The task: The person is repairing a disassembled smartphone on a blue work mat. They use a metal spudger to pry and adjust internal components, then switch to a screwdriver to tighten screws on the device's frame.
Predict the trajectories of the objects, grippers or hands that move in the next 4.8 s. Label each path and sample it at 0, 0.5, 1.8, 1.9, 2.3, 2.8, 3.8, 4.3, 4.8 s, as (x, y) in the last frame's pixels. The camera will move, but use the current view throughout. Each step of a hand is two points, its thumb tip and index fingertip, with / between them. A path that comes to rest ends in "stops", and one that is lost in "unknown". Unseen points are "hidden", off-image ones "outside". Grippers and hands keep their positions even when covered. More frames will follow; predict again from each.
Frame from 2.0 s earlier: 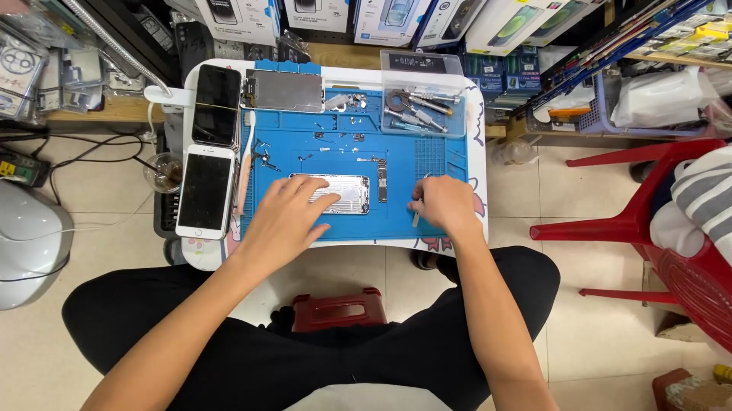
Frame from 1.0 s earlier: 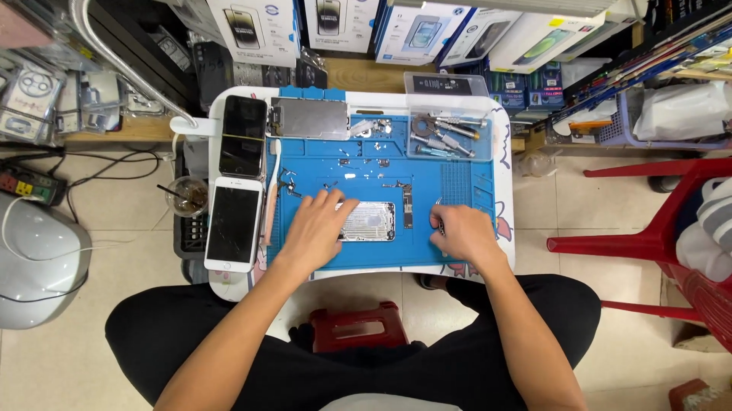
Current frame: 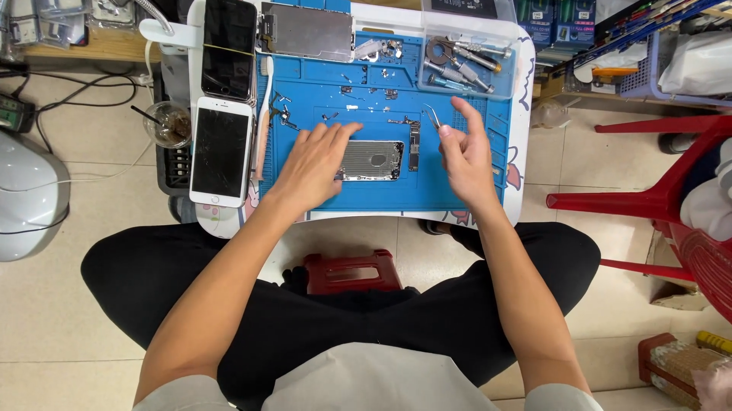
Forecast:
silver phone housing frame: (361, 160) (364, 161) (359, 155) (359, 155) (357, 149) (364, 142) stops
curved metal tweezers: (441, 129) (438, 126) (371, 79) (376, 82) (479, 122) (492, 124) (488, 127) stops
left hand: (332, 181)/(357, 128) (331, 175)/(359, 143) (324, 161)/(357, 136) (325, 159)/(357, 137) (327, 164)/(352, 135) (337, 160)/(360, 126) (338, 152)/(358, 133) (342, 157)/(360, 133) (348, 161)/(360, 132)
right hand: (448, 131)/(450, 106) (431, 127)/(424, 116) (368, 80)/(364, 73) (373, 81)/(366, 74) (474, 123)/(468, 117) (489, 124)/(483, 117) (484, 126)/(478, 121) (485, 126)/(480, 120) (484, 132)/(480, 126)

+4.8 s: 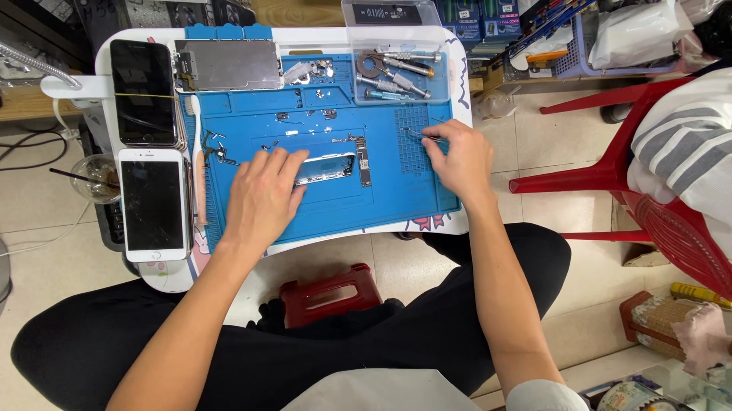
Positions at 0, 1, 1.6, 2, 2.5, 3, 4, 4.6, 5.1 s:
curved metal tweezers: (432, 137) (434, 136) (361, 164) (346, 173) (346, 173) (341, 174) (333, 183) (326, 183) (327, 182)
left hand: (298, 190)/(304, 159) (302, 191)/(306, 160) (305, 171)/(304, 151) (308, 170)/(309, 168) (308, 169)/(310, 168) (306, 170)/(310, 167) (286, 177)/(303, 160) stops
right hand: (429, 139)/(424, 133) (429, 137)/(425, 133) (361, 162)/(352, 160) (343, 169)/(336, 172) (340, 168)/(333, 171) (340, 169)/(333, 173) (335, 180)/(331, 186) (328, 181)/(324, 185) (327, 181)/(323, 184)

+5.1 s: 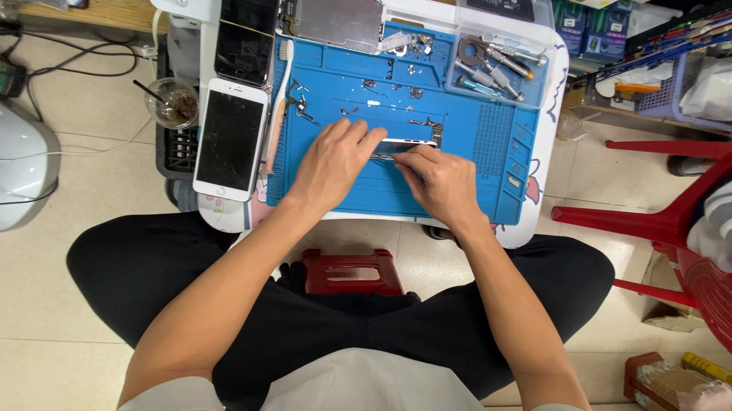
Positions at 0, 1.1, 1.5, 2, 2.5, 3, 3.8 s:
curved metal tweezers: (403, 161) (403, 161) (416, 195) (454, 185) (481, 167) (415, 179) (408, 162)
right hand: (403, 160)/(398, 162) (405, 165)/(399, 167) (434, 196)/(419, 203) (451, 194)/(443, 188) (464, 172)/(459, 161) (408, 179)/(398, 173) (398, 164)/(396, 161)

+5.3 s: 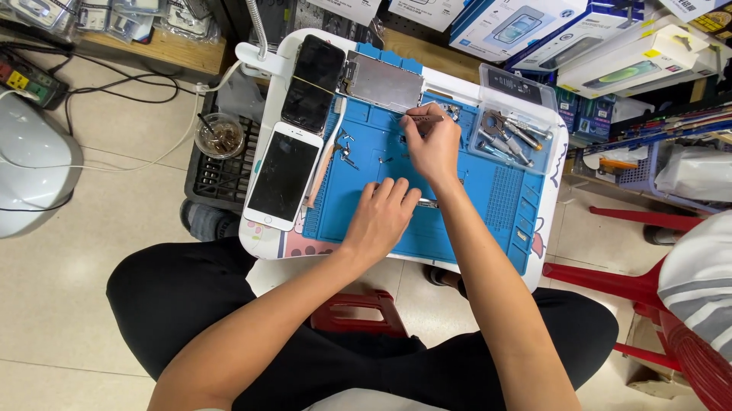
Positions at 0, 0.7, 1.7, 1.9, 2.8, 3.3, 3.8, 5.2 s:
silver phone housing frame: (407, 200) (406, 199) (417, 201) (424, 201) (435, 199) stops
curved metal tweezers: (423, 119) (423, 118) (496, 187) (512, 205) (487, 198) (492, 204) (489, 216) (479, 209)
left hand: (407, 211)/(409, 198) (407, 211)/(409, 200) (429, 195)/(418, 196) (431, 192)/(423, 204) (434, 192)/(444, 192) stops
right hand: (409, 118)/(409, 115) (406, 118)/(407, 115) (468, 178)/(468, 176) (486, 197)/(484, 196) (463, 196)/(459, 193) (470, 201)/(468, 198) (466, 206)/(467, 205) (463, 204)/(464, 199)

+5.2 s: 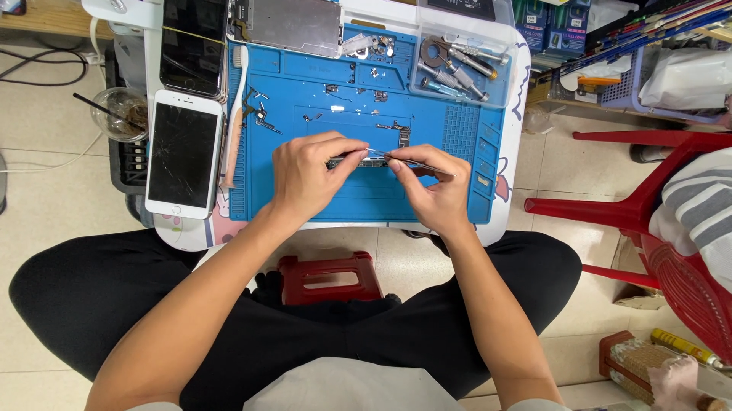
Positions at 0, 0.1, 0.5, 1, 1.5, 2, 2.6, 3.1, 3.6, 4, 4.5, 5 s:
curved metal tweezers: (409, 162) (410, 163) (409, 163) (414, 161) (414, 183) (384, 184) stops
left hand: (359, 148)/(367, 150) (358, 148)/(366, 150) (358, 149)/(366, 151) (358, 151)/(363, 149) (333, 173)/(349, 153) (332, 162)/(352, 147) (332, 157)/(351, 149) (331, 155)/(351, 150) stops
right hand: (392, 159)/(390, 153) (391, 159)/(389, 153) (392, 159)/(389, 154) (394, 157)/(391, 153) (392, 180)/(393, 175) (369, 177)/(368, 175) stops

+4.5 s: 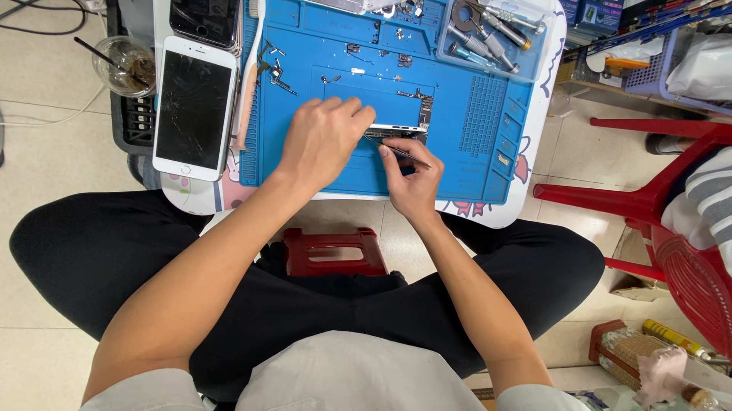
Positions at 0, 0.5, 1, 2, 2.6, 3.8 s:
curved metal tweezers: (401, 153) (402, 153) (402, 153) (503, 147) (499, 164) (496, 153)
left hand: (346, 117)/(369, 119) (346, 117)/(367, 120) (346, 116)/(368, 119) (349, 127)/(364, 121) (350, 132)/(360, 126) (345, 121)/(355, 129)
right hand: (384, 146)/(383, 143) (383, 146)/(383, 143) (383, 146)/(383, 143) (497, 141)/(496, 129) (486, 163)/(496, 143) (504, 56)/(506, 49)

